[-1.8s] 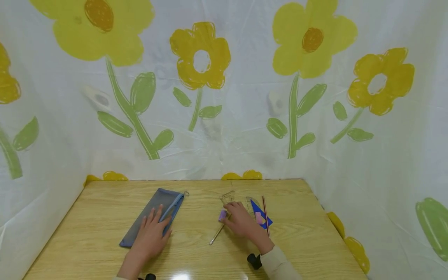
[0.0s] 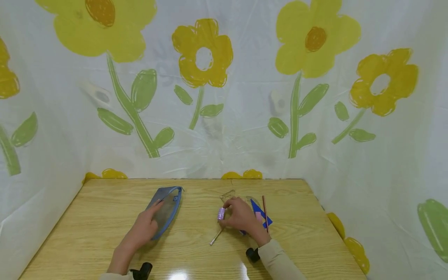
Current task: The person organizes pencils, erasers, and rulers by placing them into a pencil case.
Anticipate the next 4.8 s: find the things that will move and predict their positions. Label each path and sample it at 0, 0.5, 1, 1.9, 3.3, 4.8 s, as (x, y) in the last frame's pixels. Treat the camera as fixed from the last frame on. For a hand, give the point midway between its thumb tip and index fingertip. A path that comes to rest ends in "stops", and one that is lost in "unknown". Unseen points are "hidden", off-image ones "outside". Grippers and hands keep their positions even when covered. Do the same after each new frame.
blue mesh pencil case: (162, 212) (164, 212) (163, 213) (168, 213) (175, 213) (178, 213)
light purple eraser: (221, 213) (220, 214) (216, 213) (203, 213) (189, 203) (174, 214)
left hand: (155, 212) (155, 211) (153, 206) (159, 205) (167, 205) (167, 206)
right hand: (220, 217) (218, 217) (215, 217) (201, 217) (187, 207) (189, 200)

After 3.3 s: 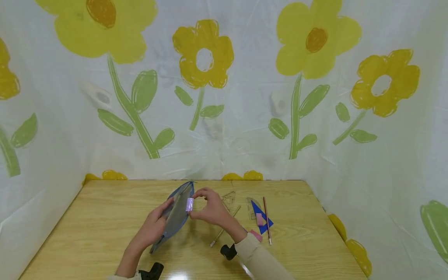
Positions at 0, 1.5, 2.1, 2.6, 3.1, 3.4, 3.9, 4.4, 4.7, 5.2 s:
light purple eraser: (190, 205) (174, 215) (173, 216) (172, 217) stops
right hand: (187, 208) (190, 201) (195, 199) (213, 207) (225, 223) (226, 226) (223, 221) (226, 219) (225, 217) (222, 212)

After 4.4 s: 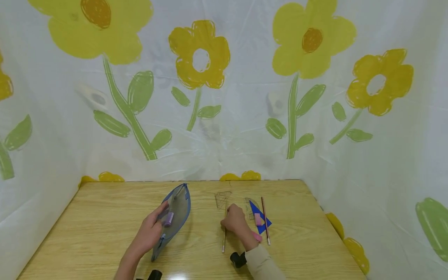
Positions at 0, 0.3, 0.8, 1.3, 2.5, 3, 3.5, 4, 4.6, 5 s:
yellow pencil: (225, 225) (227, 225) (224, 222) (222, 222) (214, 198) (203, 193) (188, 198) (180, 205) (176, 207) (173, 211)
right hand: (224, 219) (224, 218) (220, 213) (219, 211) (216, 189) (206, 185) (188, 191) (179, 196) (174, 200) (173, 199)

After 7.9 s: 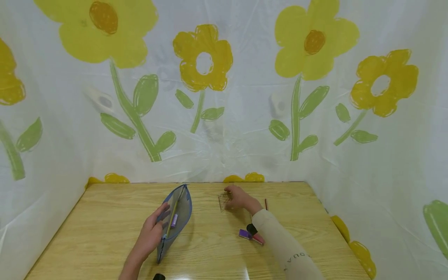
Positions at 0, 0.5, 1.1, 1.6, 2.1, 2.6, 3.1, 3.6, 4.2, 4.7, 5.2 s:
clear triangle ruler: (225, 201) (221, 204) (223, 202) (227, 203) (224, 204) (220, 204) (212, 205) (202, 205) (188, 201) (184, 204) (183, 204)
right hand: (223, 199) (223, 203) (222, 204) (222, 203) (218, 203) (214, 203) (206, 206) (198, 204) (184, 201) stops

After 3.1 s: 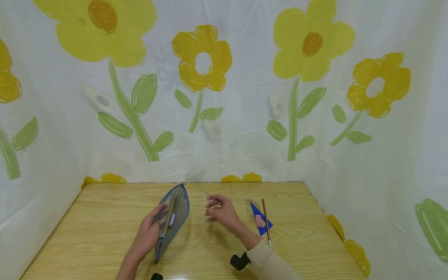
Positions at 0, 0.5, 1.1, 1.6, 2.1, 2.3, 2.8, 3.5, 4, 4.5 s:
clear triangle ruler: (211, 205) (201, 204) (187, 200) (184, 203) (183, 204) (180, 209) (175, 220) stops
right hand: (204, 206) (196, 204) (182, 201) (180, 203) (181, 204) (182, 204) (184, 204) (201, 215) (216, 223) (230, 230)

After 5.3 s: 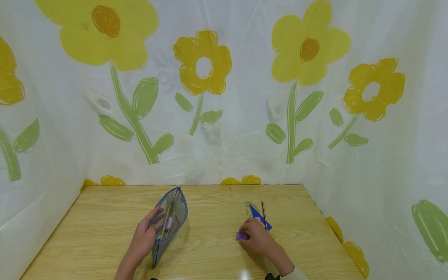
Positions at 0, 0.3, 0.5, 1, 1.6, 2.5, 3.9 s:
purple eraser: (242, 236) (242, 236) (242, 236) (240, 229) (236, 224) (225, 225) (198, 207)
right hand: (237, 240) (239, 241) (239, 241) (235, 234) (231, 229) (220, 229) (193, 212)

